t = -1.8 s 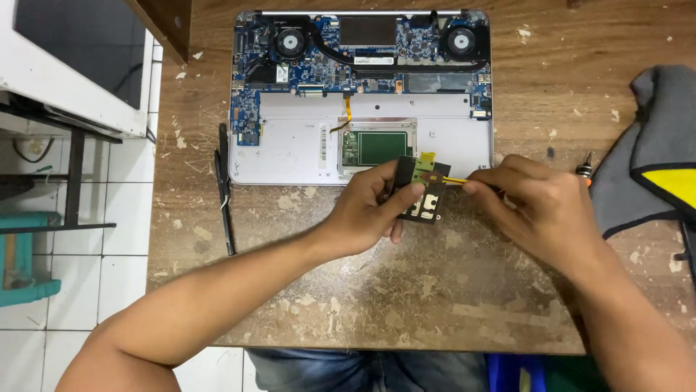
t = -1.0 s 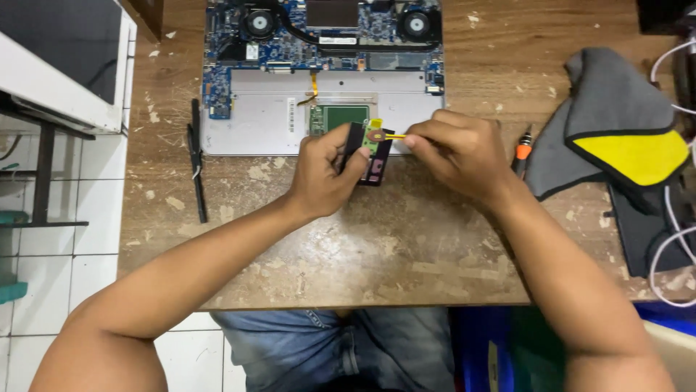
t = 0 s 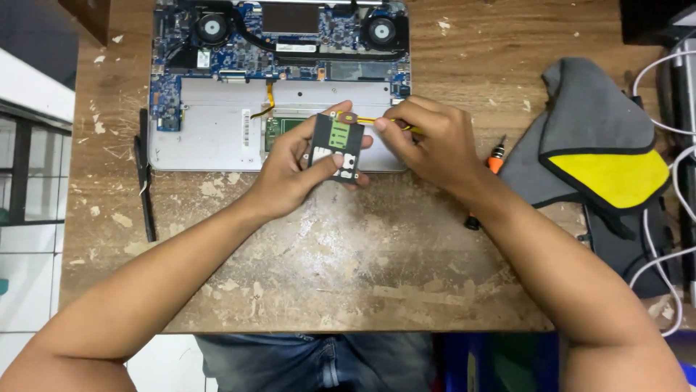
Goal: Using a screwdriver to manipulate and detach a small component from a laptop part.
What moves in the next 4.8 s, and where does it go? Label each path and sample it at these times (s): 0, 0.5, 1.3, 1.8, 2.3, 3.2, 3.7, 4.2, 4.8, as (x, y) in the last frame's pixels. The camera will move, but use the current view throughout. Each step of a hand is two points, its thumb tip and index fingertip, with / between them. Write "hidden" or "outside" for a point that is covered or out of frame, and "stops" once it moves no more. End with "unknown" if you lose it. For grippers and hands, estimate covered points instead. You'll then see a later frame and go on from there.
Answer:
black metal plate with green sticker: (336, 147) (361, 147) (364, 137) (364, 136) (367, 138) stops
yellow-handled pry tool: (378, 121) (405, 125) (400, 138) (409, 126) (400, 129) (392, 148) (392, 145) (391, 147) (395, 137)
left hand: (343, 163)/(352, 106) (371, 179)/(378, 109) (372, 165)/(381, 108) (373, 165)/(380, 100) (371, 164)/(382, 112) (372, 177)/(385, 114) stops
right hand: (377, 121)/(383, 128) (407, 123)/(414, 132) (398, 135)/(409, 144) (406, 123)/(415, 121) (403, 129)/(409, 127) (399, 144)/(402, 149) (399, 139)/(400, 147) (396, 143)/(399, 149) (401, 136)/(404, 138)

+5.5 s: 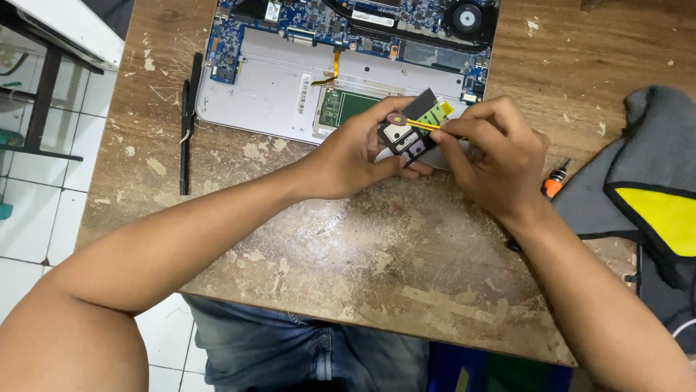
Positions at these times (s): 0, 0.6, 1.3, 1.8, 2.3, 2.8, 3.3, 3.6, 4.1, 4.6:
black metal plate with green sticker: (415, 126) (416, 127) (411, 116) (416, 131) (409, 111) (413, 117) (408, 109) (410, 103) stops
yellow-handled pry tool: (438, 128) (449, 115) (429, 140) (431, 139) (431, 139) (432, 139) (444, 127) (448, 121) (447, 120) (452, 117)
left hand: (402, 165)/(431, 105) (403, 164)/(430, 107) (404, 159)/(421, 90) (405, 171)/(432, 107) (404, 151)/(416, 84) (407, 157)/(425, 89) (401, 149)/(412, 83) (410, 150)/(408, 79) (408, 147)/(402, 78) (409, 147)/(407, 82)
right hand: (440, 126)/(442, 127) (453, 112)/(457, 112) (429, 137)/(435, 138) (436, 136)/(441, 140) (437, 134)/(442, 141) (439, 134)/(443, 143) (450, 124)/(452, 129) (447, 119)/(460, 125) (447, 118)/(460, 127) (452, 115)/(467, 121)

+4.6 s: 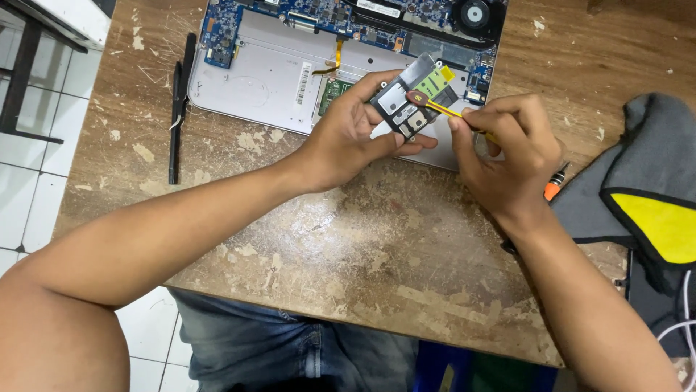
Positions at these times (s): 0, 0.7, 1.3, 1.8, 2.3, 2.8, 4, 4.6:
black metal plate with green sticker: (414, 96) (413, 90) (425, 113) (418, 95) (418, 95) (410, 92) (403, 87) (395, 75)
yellow-handled pry tool: (457, 115) (440, 133) (439, 131) (453, 120) (453, 118) (458, 116) (438, 134) (440, 133)
left hand: (413, 144)/(413, 76) (406, 141)/(409, 73) (406, 150)/(429, 87) (404, 143)/(418, 77) (404, 142)/(416, 76) (401, 138)/(410, 71) (385, 104)/(396, 70) (371, 92)/(382, 60)
right hand: (457, 113)/(472, 120) (435, 129)/(451, 134) (451, 123)/(453, 134) (461, 116)/(463, 125) (459, 116)/(464, 122) (461, 113)/(466, 120) (434, 130)/(451, 137) (436, 130)/(453, 137)

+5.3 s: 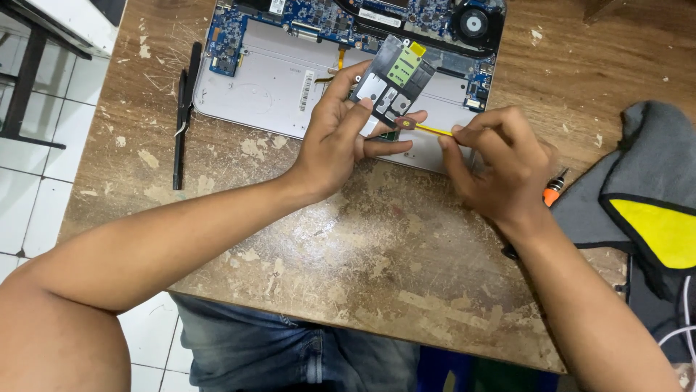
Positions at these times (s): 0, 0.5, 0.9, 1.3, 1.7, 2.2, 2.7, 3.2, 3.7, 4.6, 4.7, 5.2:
black metal plate with green sticker: (394, 81) (394, 82) (401, 89) (409, 98) (406, 96) (407, 97) (405, 97) (398, 92) (393, 85) (423, 137) (423, 137) (425, 144)
yellow-handled pry tool: (448, 134) (454, 129) (449, 132) (454, 128) (468, 116) (464, 119) (464, 118) (459, 124) stops
left hand: (371, 97)/(380, 64) (373, 100)/(378, 65) (379, 106)/(387, 69) (389, 111)/(404, 77) (388, 110)/(402, 78) (388, 110)/(403, 80) (388, 109)/(400, 78) (379, 104)/(387, 70) (372, 99)/(379, 63) (404, 145)/(429, 113) (406, 146)/(429, 114) (407, 153)/(429, 122)
right hand: (447, 129)/(464, 140) (453, 126)/(468, 134) (448, 127)/(465, 138) (453, 125)/(468, 135) (467, 113)/(483, 125) (460, 117)/(476, 127) (462, 115)/(477, 127) (460, 121)/(474, 134) (463, 123)/(480, 134) stops

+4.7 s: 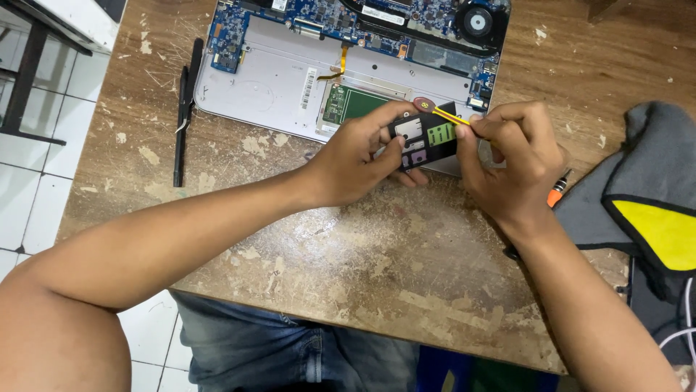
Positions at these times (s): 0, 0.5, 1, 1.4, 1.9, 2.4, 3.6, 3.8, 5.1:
yellow-handled pry tool: (465, 123) (465, 122) (461, 125) (458, 127) (458, 127) (449, 135) (452, 131) (452, 134) (462, 121)
left hand: (409, 145)/(433, 113) (410, 152)/(432, 121) (404, 135)/(424, 98) (405, 137)/(423, 96) (405, 135)/(423, 97) (410, 135)/(427, 99) (407, 139)/(427, 96) (406, 139)/(427, 92) (409, 141)/(426, 90)
right hand: (465, 120)/(481, 131) (466, 120)/(484, 130) (460, 123)/(476, 129) (458, 124)/(473, 133) (457, 124)/(473, 133) (449, 132)/(464, 139) (454, 128)/(469, 136) (453, 130)/(468, 139) (463, 118)/(478, 127)

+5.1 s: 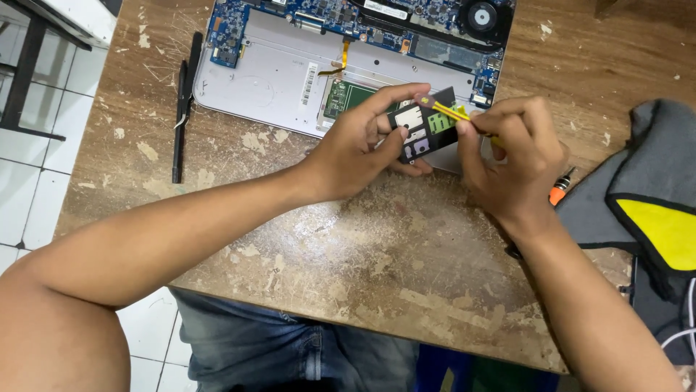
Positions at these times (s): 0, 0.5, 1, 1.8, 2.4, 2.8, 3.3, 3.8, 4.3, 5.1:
black metal plate with green sticker: (427, 125) (422, 114) (416, 108) (414, 105) (409, 109) (399, 109) stops
yellow-handled pry tool: (465, 119) (470, 116) (469, 117) (474, 116) (460, 130) (469, 129) (467, 129) (470, 124) (469, 124) (455, 138)
left hand: (411, 138)/(429, 87) (407, 130)/(421, 84) (401, 122)/(414, 76) (398, 121)/(412, 75) (393, 126)/(408, 81) (379, 127)/(398, 82) (379, 127)/(398, 78) (380, 124)/(399, 82) (381, 119)/(398, 77) (394, 123)/(404, 77)
right hand: (466, 116)/(481, 125) (470, 114)/(486, 123) (471, 115)/(485, 124) (474, 114)/(489, 121) (459, 126)/(477, 140) (469, 125)/(487, 138) (462, 127)/(483, 137) (467, 122)/(487, 136) (466, 122)/(485, 137) (448, 137)/(470, 148)

